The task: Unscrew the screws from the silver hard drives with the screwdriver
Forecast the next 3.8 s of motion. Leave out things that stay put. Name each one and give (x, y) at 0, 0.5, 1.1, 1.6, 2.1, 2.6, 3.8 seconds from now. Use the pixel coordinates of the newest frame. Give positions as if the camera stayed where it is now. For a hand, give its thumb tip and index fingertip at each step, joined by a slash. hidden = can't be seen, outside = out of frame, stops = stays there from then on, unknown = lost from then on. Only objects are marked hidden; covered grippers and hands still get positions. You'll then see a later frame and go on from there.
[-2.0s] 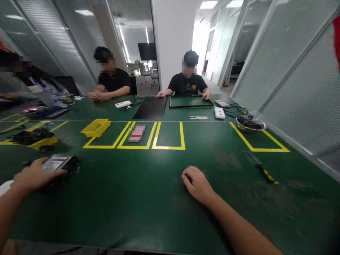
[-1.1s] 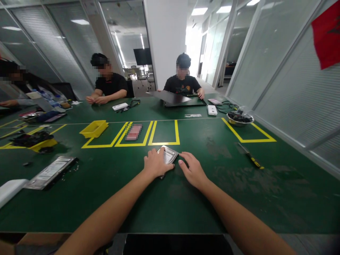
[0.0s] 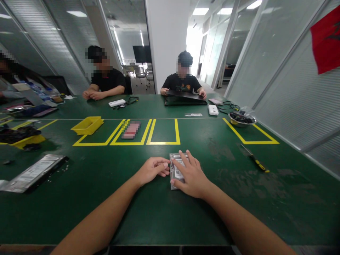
left hand: (169, 164)/(171, 162) (110, 140)/(121, 142) (73, 164)/(74, 164) (69, 171)/(67, 172) (66, 168)/(66, 172) (99, 147)/(93, 153) (162, 151)/(163, 155)

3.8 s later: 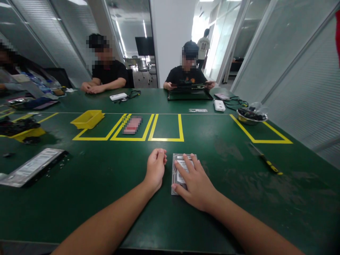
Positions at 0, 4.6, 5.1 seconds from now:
left hand: (164, 149)/(166, 153) (174, 155)/(173, 156) (174, 155)/(174, 155)
right hand: (174, 186)/(175, 162) (228, 152)/(225, 145) (188, 171)/(185, 158)

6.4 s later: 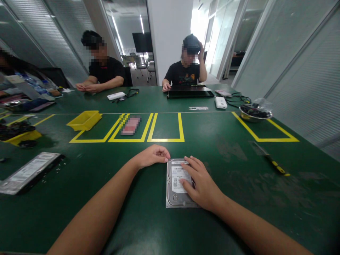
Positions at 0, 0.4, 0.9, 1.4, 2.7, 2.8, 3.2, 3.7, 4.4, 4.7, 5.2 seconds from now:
black and yellow screwdriver: (276, 165) (276, 165) (276, 165) (276, 165) (264, 147) (254, 145) (227, 141) (198, 131) (166, 130) (162, 133) (161, 135)
left hand: (169, 162)/(170, 159) (170, 162)/(170, 159) (168, 164)/(170, 156) (173, 172)/(168, 150) (178, 181)/(167, 150) (178, 181)/(167, 150) (179, 179)/(167, 148) (178, 176)/(168, 147) (177, 176)/(168, 150) (165, 157)/(167, 153) (164, 156)/(166, 157)
right hand: (183, 180)/(181, 164) (184, 180)/(181, 164) (183, 179)/(181, 164) (180, 176)/(178, 162) (261, 149)/(269, 143) (253, 144)/(263, 136) (238, 128)/(238, 125) (222, 101)/(213, 108) (178, 120)/(175, 117) (173, 123)/(170, 126) (166, 130)/(166, 131)

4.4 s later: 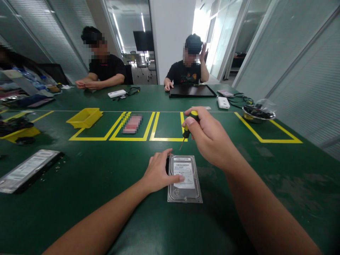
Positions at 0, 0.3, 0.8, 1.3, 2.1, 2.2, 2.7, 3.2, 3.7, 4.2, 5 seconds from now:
black and yellow screwdriver: (189, 126) (183, 130) (175, 132) (172, 134) (172, 134) (172, 134) (171, 134) (169, 136) (167, 139) stops
left hand: (182, 176)/(172, 150) (169, 156)/(171, 152) (168, 155)/(169, 156) (168, 155)/(169, 157) (168, 155)/(169, 158) (168, 155)/(169, 157) (169, 158)/(170, 155) (178, 167)/(170, 160) stops
right hand: (188, 118)/(184, 115) (182, 121)/(178, 124) (173, 128)/(172, 129) (171, 130)/(171, 132) (171, 131)/(171, 131) (171, 131)/(171, 131) (171, 133)/(171, 126) (168, 134)/(169, 131) (171, 134)/(166, 131) stops

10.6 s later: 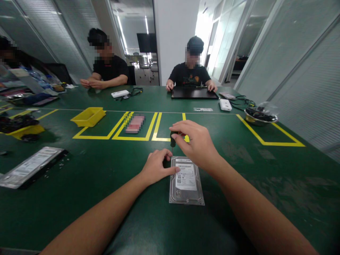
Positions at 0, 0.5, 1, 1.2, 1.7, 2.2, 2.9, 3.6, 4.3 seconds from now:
right hand: (175, 134)/(170, 132) (176, 135)/(170, 132) (176, 134)/(172, 132) (179, 134)/(171, 130) (180, 134)/(169, 130) (174, 134)/(169, 127) (170, 137)/(174, 134) stops

